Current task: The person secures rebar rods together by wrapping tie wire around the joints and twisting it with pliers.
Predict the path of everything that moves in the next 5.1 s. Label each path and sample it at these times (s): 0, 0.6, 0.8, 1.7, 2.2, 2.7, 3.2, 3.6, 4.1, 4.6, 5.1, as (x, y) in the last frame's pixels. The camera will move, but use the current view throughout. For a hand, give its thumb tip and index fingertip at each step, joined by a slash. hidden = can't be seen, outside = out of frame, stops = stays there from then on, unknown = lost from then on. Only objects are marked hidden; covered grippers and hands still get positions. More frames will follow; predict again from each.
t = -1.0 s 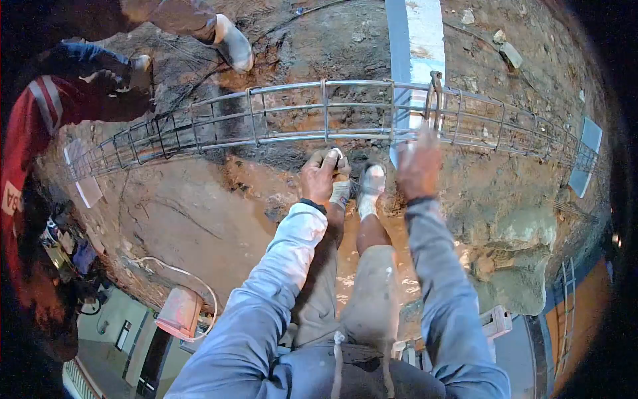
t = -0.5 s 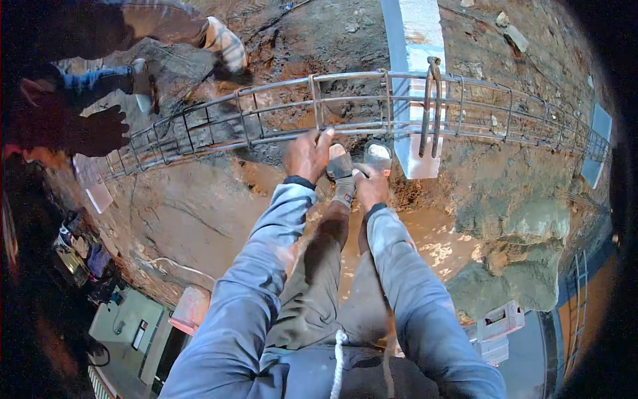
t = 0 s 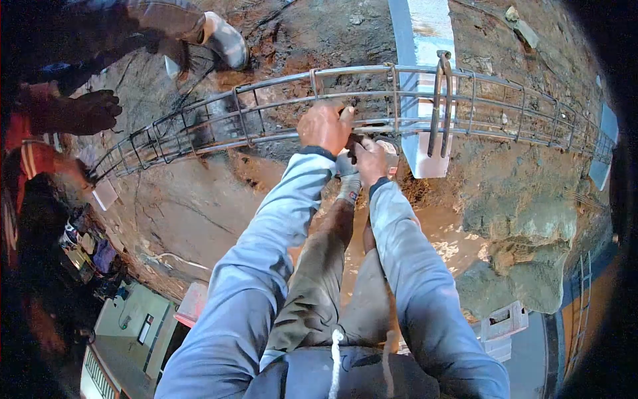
long-handled steel pliers: (442, 102) (442, 102) (442, 102) (442, 102) (442, 102) (442, 102) (442, 100) (376, 162) (345, 176) (342, 179) (336, 190)
left hand: (348, 111)/(339, 109) (316, 147)/(317, 143) (302, 148)/(311, 145) (304, 124)/(312, 122) (314, 129)/(322, 135) (316, 133)/(330, 144) (318, 136)/(322, 149) (314, 141)/(323, 151) (313, 148)/(319, 158) (314, 150)/(319, 158) (322, 152)/(331, 155)
right hand: (350, 144)/(347, 143) (325, 147)/(329, 145) (323, 149)/(325, 148) (326, 152)/(326, 148) (321, 156)/(323, 152) (325, 155)/(325, 162) (434, 113)/(453, 104) (373, 181)/(376, 165) (349, 203)/(348, 165) (344, 205)/(345, 164) (340, 193)/(329, 200)

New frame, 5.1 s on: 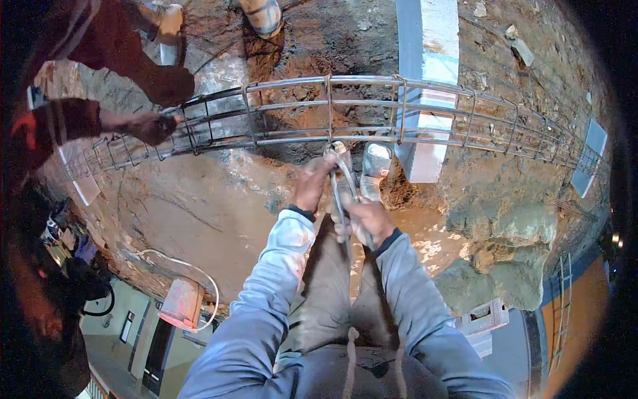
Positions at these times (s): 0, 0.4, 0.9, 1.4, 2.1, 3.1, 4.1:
long-handled steel pliers: (345, 195) (351, 197) (343, 176) (342, 191) (350, 187) (339, 189) (372, 221)
left hand: (333, 158)/(339, 161) (346, 158)/(339, 155) (351, 159)/(351, 154) (352, 157)/(337, 166) (347, 164)/(345, 157) (346, 160)/(345, 174) (328, 242)/(338, 249)
right hand: (350, 198)/(338, 204) (339, 213)/(346, 207) (337, 194)/(337, 191) (338, 219)/(339, 214) (352, 207)/(344, 201) (326, 214)/(332, 218) (370, 247)/(371, 231)

